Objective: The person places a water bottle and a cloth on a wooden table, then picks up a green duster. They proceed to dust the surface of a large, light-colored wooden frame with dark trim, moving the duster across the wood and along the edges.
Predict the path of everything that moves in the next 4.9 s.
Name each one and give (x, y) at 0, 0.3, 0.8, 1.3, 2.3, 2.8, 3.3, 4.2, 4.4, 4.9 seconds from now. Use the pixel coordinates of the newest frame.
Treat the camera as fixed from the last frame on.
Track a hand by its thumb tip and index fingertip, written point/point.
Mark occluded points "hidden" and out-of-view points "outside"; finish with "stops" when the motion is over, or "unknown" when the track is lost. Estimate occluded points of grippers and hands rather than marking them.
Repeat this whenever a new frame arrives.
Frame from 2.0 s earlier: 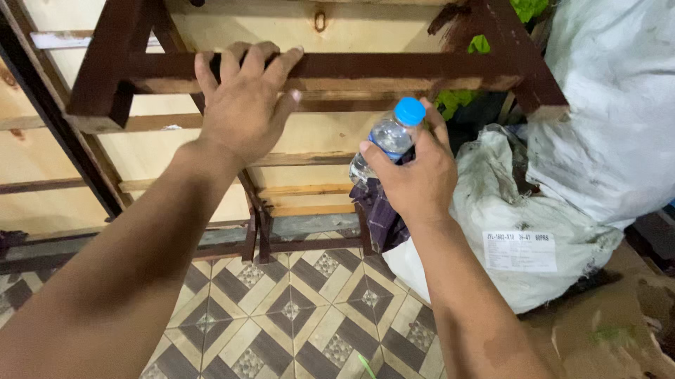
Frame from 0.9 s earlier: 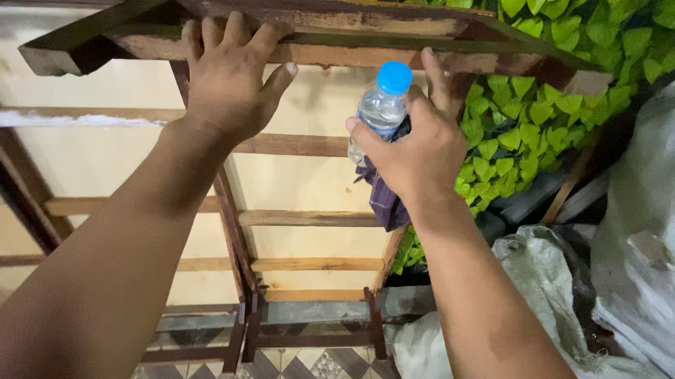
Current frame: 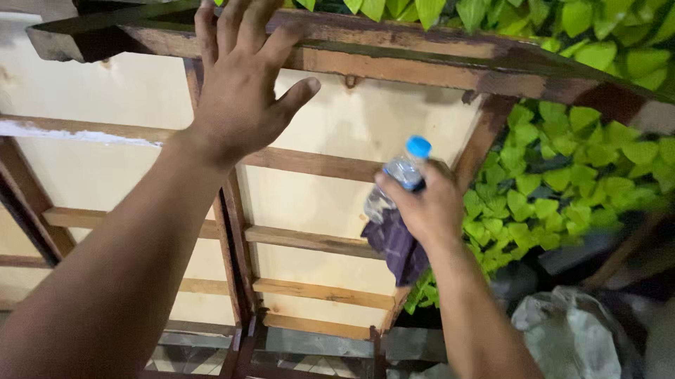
clear water bottle with blue cap: (400, 177) (395, 208) (313, 194) (280, 135) (276, 109) (282, 122) (248, 212) outside outside outside
purple plaid cloth: (398, 242) (408, 266) (425, 219) (439, 147) (489, 142) (466, 155) (303, 282) outside outside outside
light wooden table frame with dark trim: (332, 200) (346, 203) (346, 203) (352, 197) (361, 201) (356, 209) (365, 208) stops
left hand: (311, 83)/(304, 33) (329, 212)/(308, 185) (339, 214)/(324, 190) (303, 144)/(277, 99) (302, 129)/(285, 86) (305, 144)/(299, 101) (264, 223)/(253, 197) outside outside outside
right hand: (379, 179)/(401, 167) (378, 212)/(399, 198) (448, 163)/(463, 156) (518, 87)/(497, 57) (618, 92)/(570, 56) (602, 91)/(532, 85) (256, 225)/(265, 196) outside outside outside

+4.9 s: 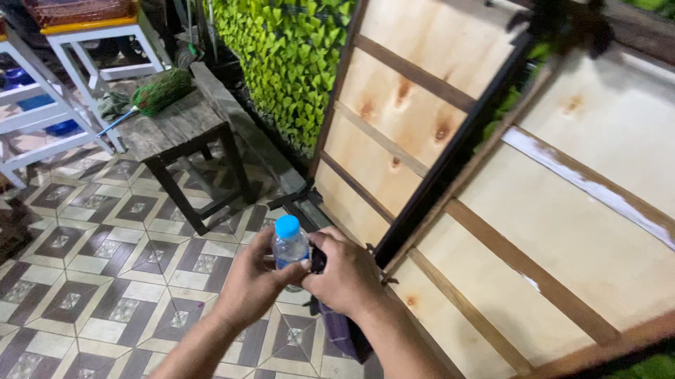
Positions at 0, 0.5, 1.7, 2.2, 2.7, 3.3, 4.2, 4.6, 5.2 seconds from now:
clear water bottle with blue cap: (290, 249) (167, 130) (138, 51) (147, 70) (145, 75) (144, 89) (139, 86) stops
purple plaid cloth: (337, 324) (262, 226) (206, 106) (194, 111) (185, 102) (171, 104) stops
green duster with blue handle: (156, 93) (156, 93) (156, 93) (156, 93) (156, 93) (156, 93) (182, 116) (177, 93) (198, 25)
left hand: (306, 265)/(296, 232) (237, 194)/(226, 170) (182, 124)/(179, 113) (184, 135)/(180, 126) (177, 139)/(174, 129) (172, 148)/(171, 137) (145, 164)/(133, 163) (142, 131)/(142, 141) (182, 96)/(183, 104)
right hand: (302, 272)/(311, 236) (235, 197)/(236, 171) (217, 104)/(216, 97) (206, 110)/(202, 101) (194, 104)/(194, 92) (181, 117)/(192, 108) (179, 127)/(189, 119) (179, 122)/(190, 113) (197, 103)/(213, 102)

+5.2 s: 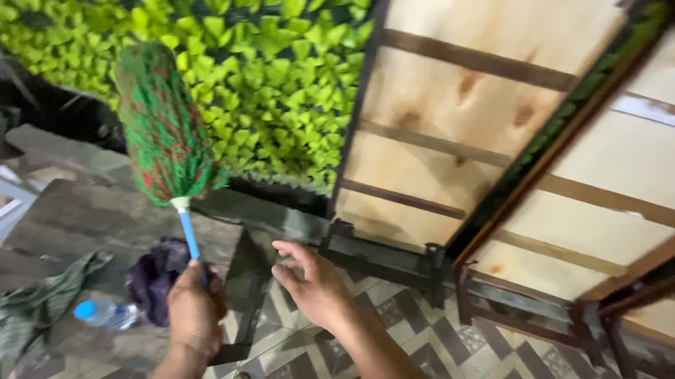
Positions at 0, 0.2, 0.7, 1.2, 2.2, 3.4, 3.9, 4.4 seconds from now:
green duster with blue handle: (163, 132) (290, 135) (539, 172) (670, 181) outside outside outside outside
left hand: (193, 262)/(211, 275) (283, 268)/(303, 285) (421, 316)/(433, 348) (537, 317)/(534, 321) outside outside outside outside
right hand: (274, 269)/(278, 244) (336, 272)/(334, 251) (455, 309)/(442, 305) (602, 321)/(594, 301) outside outside outside outside

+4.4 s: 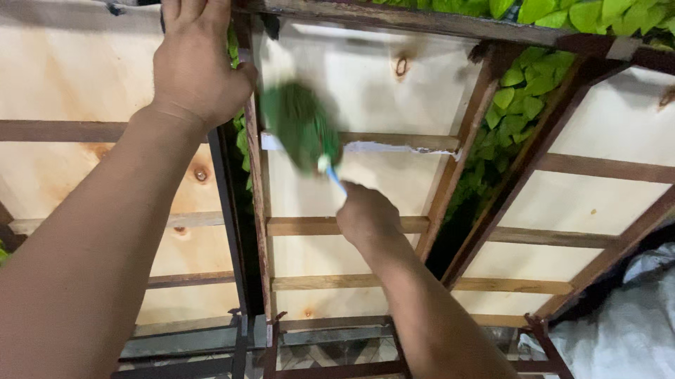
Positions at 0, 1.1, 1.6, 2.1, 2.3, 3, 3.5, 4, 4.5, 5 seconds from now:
green duster with blue handle: (301, 126) (367, 138) (434, 93) (459, 117) (470, 146) (463, 136) (360, 232) (305, 184) (307, 237) (357, 182)
left hand: (242, 68)/outside (244, 65)/outside (294, 100)/(284, 18) (383, 81)/(369, 36) (383, 79)/(369, 38) (393, 86)/(374, 56) (347, 231)/(340, 191) (271, 307)/(264, 273) (242, 296)/(235, 265) (240, 312)/(230, 282)
right hand: (351, 194)/(338, 166) (429, 185)/(414, 161) (460, 191)/(451, 166) (505, 195)/(496, 160) (515, 193)/(503, 167) (492, 219)/(489, 193) (399, 282)/(393, 260) (343, 266)/(338, 246) (350, 268)/(345, 253) (395, 272)/(388, 248)

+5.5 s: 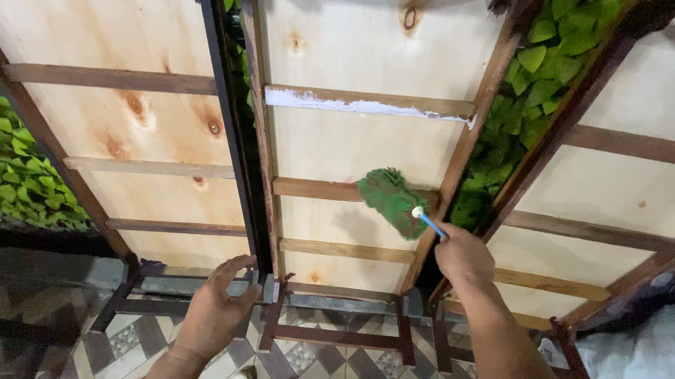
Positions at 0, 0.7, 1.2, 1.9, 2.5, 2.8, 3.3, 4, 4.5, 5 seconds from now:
green duster with blue handle: (395, 200) (405, 180) (408, 149) (402, 143) (416, 116) (425, 131) (423, 141) (395, 97) (409, 186) (429, 224)
left hand: (255, 288)/(251, 257) (258, 283)/(249, 254) (334, 301)/(310, 276) (338, 325)/(307, 306) (440, 311)/(403, 301) (447, 305)/(410, 295) (445, 305)/(414, 290) (453, 308)/(421, 298) (447, 322)/(414, 318) (438, 333)/(405, 323)
right hand: (445, 236)/(440, 220) (460, 235)/(455, 216) (472, 205)/(460, 192) (467, 191)/(453, 179) (495, 165)/(478, 153) (508, 162)/(490, 150) (495, 172)/(478, 161) (467, 150)/(452, 140) (478, 200)/(460, 192) (494, 233)/(477, 226)

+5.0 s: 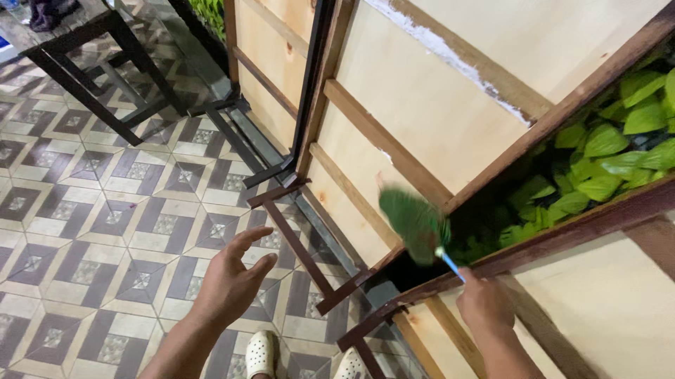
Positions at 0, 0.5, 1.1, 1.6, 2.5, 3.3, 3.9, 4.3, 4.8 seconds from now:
green duster with blue handle: (413, 223) (402, 216) (386, 229) (380, 170) (350, 189) (328, 109) (306, 163) (335, 196) (337, 220)
left hand: (278, 255)/(269, 230) (264, 262)/(256, 237) (261, 245)/(257, 219) (234, 211)/(233, 187) (223, 180)/(224, 159) (196, 151)/(198, 134) (216, 146)/(215, 117) (246, 180)/(250, 154) (279, 206)/(282, 185)
right hand: (467, 284)/(459, 266) (447, 268)/(444, 252) (425, 254)/(424, 240) (418, 236)/(416, 224) (385, 207)/(388, 210) (358, 160)/(363, 162) (347, 201)/(353, 207) (365, 241)/(371, 241) (375, 261)/(379, 257)

